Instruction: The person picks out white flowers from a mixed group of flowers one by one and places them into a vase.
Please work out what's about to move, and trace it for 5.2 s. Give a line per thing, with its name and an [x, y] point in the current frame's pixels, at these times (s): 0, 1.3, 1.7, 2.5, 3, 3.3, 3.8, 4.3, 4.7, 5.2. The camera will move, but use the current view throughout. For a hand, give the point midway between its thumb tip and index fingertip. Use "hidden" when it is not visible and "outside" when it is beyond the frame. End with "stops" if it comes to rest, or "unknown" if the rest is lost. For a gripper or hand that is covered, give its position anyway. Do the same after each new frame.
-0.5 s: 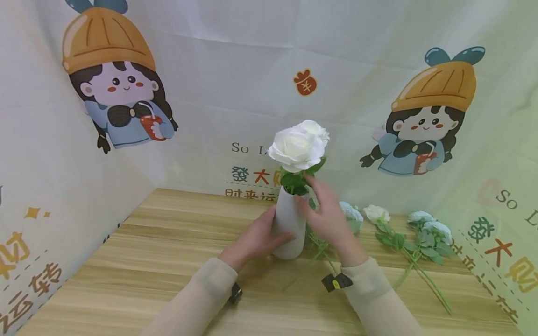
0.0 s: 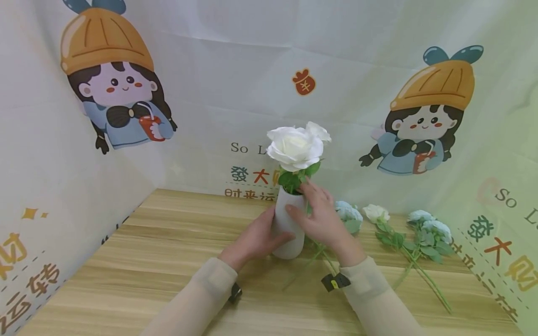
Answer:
white rose with leafy green stem: [393, 237] [393, 237] [391, 236] [388, 234] [387, 234] [387, 230] [388, 221] [387, 209] [388, 198] [387, 190]
right hand: [283, 191] [312, 196] [336, 200] [384, 239] [386, 237] [384, 236] [382, 230] [381, 221] [379, 212] [377, 198]

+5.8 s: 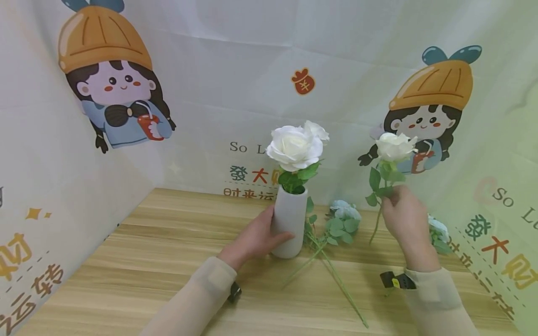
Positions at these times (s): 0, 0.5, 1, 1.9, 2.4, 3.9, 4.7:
white rose with leafy green stem: [386, 187] [387, 178] [380, 162] [370, 147] [385, 150] [322, 165] [315, 166]
right hand: [374, 193] [373, 184] [365, 170] [347, 163] [353, 162] [305, 179] [303, 182]

